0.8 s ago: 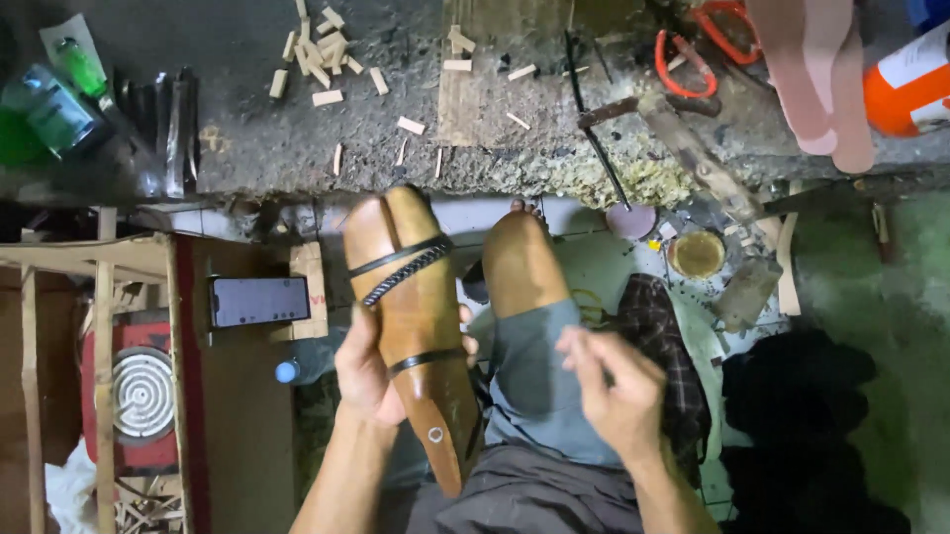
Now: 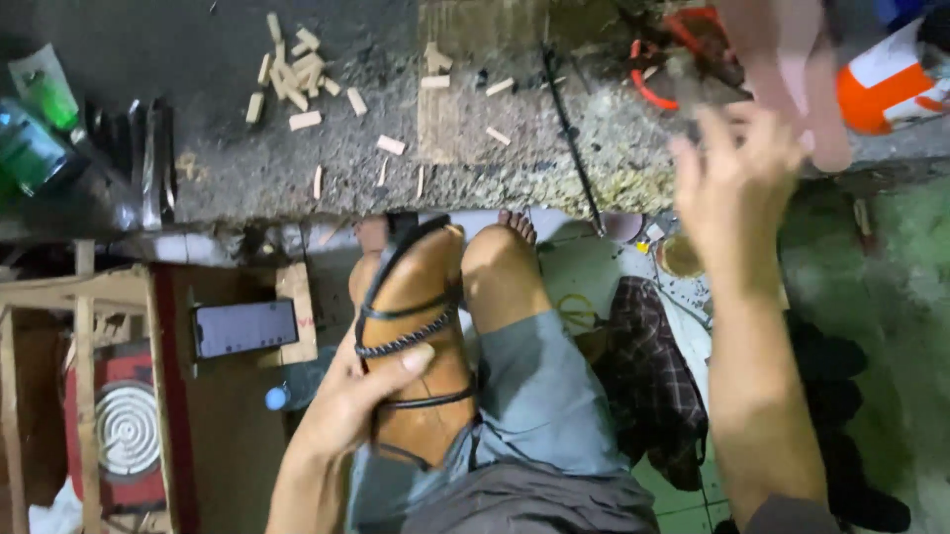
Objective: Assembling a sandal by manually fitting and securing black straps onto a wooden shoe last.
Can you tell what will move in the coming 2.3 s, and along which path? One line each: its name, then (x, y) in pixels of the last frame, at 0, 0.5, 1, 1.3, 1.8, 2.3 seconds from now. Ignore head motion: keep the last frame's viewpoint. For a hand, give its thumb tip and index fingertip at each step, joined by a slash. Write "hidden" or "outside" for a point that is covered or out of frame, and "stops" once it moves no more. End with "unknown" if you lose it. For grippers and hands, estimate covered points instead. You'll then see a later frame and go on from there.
wooden shoe last with black-strapped sandal: (416, 349) (477, 331) (480, 334) (476, 331) (482, 331) (490, 317)
loose thin black strap: (572, 141) (572, 141) (669, 292) (503, 351) (571, 369) (513, 352)
wooden-handled hammer: (710, 101) (699, 122) stops
left hand: (424, 351)/(428, 303) (494, 370)/(504, 299) (502, 335)/(494, 290) (487, 342)/(503, 349) (488, 368)/(488, 330) (488, 359)/(496, 320)
right hand: (676, 136)/(694, 118) (602, 192)/(583, 170) (645, 285)/(642, 261) (646, 352)/(652, 319) (580, 384)/(577, 367) (511, 361)/(506, 367)

